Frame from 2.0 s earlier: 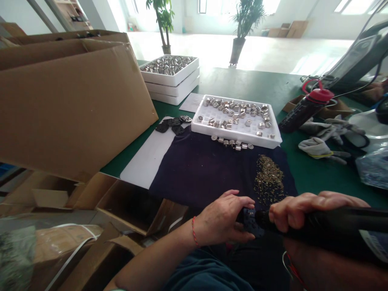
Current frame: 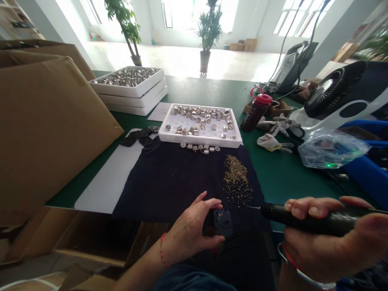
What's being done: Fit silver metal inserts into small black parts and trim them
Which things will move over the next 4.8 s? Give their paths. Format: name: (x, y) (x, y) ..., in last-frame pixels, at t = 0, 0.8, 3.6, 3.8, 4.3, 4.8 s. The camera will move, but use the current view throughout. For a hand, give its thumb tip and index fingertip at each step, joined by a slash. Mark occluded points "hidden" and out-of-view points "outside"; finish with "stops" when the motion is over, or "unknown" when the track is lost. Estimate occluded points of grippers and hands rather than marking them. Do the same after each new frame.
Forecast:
black electric screwdriver: (321, 221) (278, 203) hidden (307, 211) (305, 208) (301, 209)
left hand: (220, 240)/(223, 205) (225, 244)/(222, 203) (207, 158)/(210, 155) (207, 157)/(211, 156) (215, 216)/(222, 204) (222, 226)/(225, 195)
right hand: outside/(347, 205) (302, 191)/(282, 184) unknown

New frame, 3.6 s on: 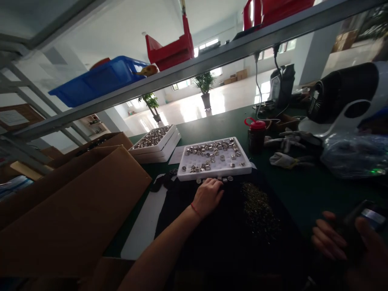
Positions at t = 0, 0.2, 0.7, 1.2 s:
left hand: (221, 191)/(223, 186) (222, 189)/(226, 187) (242, 257)/(244, 241) (256, 273)/(246, 229)

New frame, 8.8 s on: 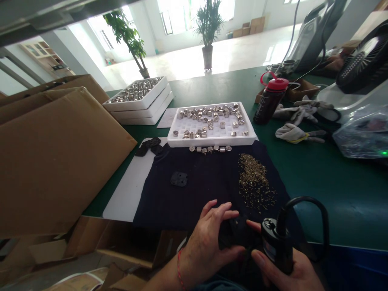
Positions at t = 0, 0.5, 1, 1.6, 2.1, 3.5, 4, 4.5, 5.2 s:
black electric screwdriver: hidden hidden hidden (364, 233) (346, 243) (301, 219) (293, 216) (311, 223) (379, 232)
left hand: (242, 251)/(232, 207) (238, 249)/(234, 206) (234, 245)/(234, 207) (234, 244)/(235, 208) (236, 248)/(235, 209) (243, 252)/(238, 213) (244, 252)/(237, 211) (241, 249)/(237, 211) (232, 246)/(236, 208)

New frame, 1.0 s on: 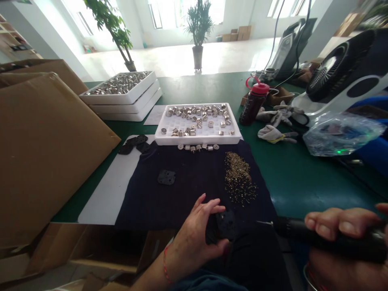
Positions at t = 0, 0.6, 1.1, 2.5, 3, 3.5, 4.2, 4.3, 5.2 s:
black electric screwdriver: hidden (323, 216) (310, 224) (276, 207) (270, 204) (284, 210) (333, 213) (329, 211) (304, 224)
left hand: (220, 238)/(220, 202) (220, 238)/(221, 202) (222, 241)/(221, 204) (227, 244)/(223, 207) (229, 244)/(223, 206) (226, 242)/(222, 206) (218, 239)/(222, 203) (219, 240)/(222, 203) (224, 241)/(221, 202)

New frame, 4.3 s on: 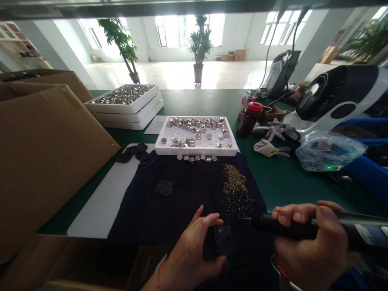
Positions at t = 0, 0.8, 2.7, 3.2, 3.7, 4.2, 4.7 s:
black electric screwdriver: (320, 227) (298, 240) hidden (299, 225) (288, 225) (275, 226) (274, 221)
left hand: (215, 257)/(219, 217) (221, 259)/(219, 215) (224, 259)/(218, 216) (221, 259)/(219, 215) (222, 259)/(219, 216) (225, 261)/(219, 215) (225, 262)/(220, 216)
right hand: (315, 210)/(321, 205) (318, 221)/(317, 215) unknown

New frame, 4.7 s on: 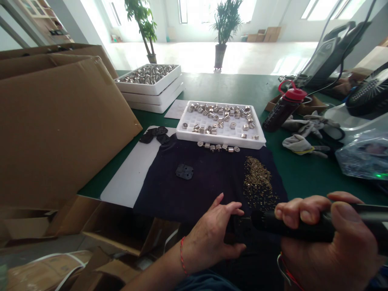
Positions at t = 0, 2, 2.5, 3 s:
black plastic part: (242, 228) outside hidden hidden
left hand: (242, 249)/(244, 207) outside (117, 131)/(124, 128) (204, 147)/(203, 142)

